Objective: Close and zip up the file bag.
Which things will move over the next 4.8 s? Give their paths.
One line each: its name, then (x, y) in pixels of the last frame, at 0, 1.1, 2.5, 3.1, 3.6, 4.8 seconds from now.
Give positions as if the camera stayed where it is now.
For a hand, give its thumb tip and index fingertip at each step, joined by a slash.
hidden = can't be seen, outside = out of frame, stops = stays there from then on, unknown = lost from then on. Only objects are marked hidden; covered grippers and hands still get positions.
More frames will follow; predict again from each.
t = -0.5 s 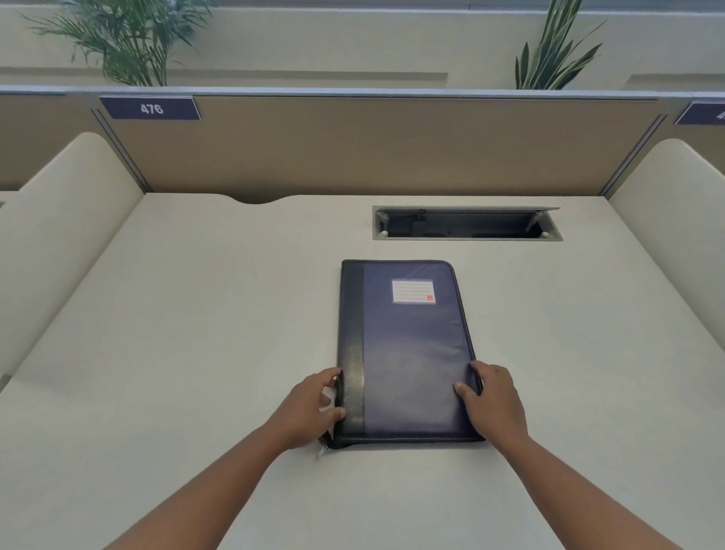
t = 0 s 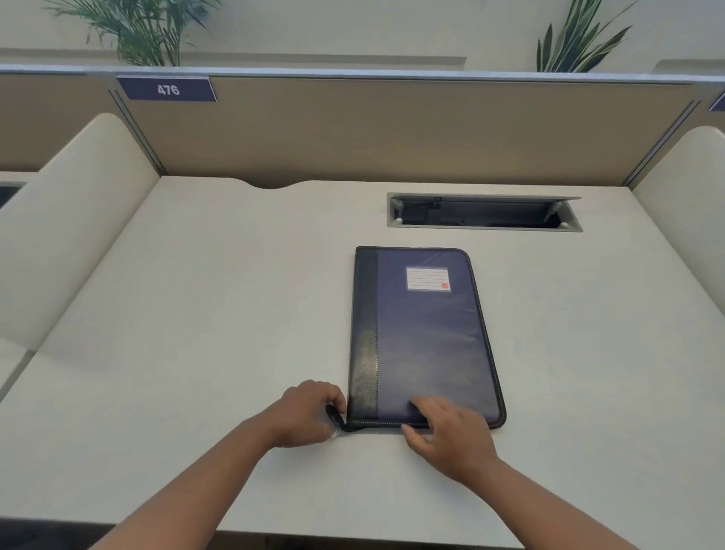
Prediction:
navy blue zippered file bag: (421, 332) (421, 316) (422, 314) (419, 323) stops
left hand: (325, 425)/(343, 417) (344, 410)/(342, 410) (446, 412)/(437, 380) (437, 417)/(444, 402) (483, 374)/(468, 363) (476, 269)/(479, 271)
right hand: (408, 428)/(419, 416) (357, 417)/(368, 435) (490, 411)/(495, 424) (499, 367)/(504, 379) (502, 367)/(499, 363) (484, 371)/(498, 363)

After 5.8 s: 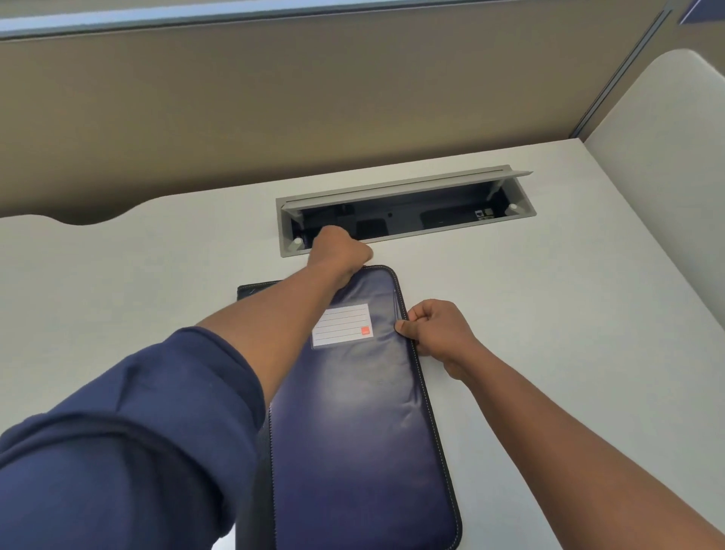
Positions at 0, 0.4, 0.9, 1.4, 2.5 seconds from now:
navy blue zippered file bag: (340, 403) (342, 406) (342, 409) (338, 418) (311, 415)
left hand: (360, 263)/(351, 258) (280, 274)/(268, 275) (237, 282)/(239, 288) (260, 405)/(248, 373) outside/(256, 467)
right hand: (396, 326)/(409, 324) (398, 325)/(410, 325) (397, 326)/(409, 330) (409, 415)/(410, 386) (375, 537)/(383, 427)

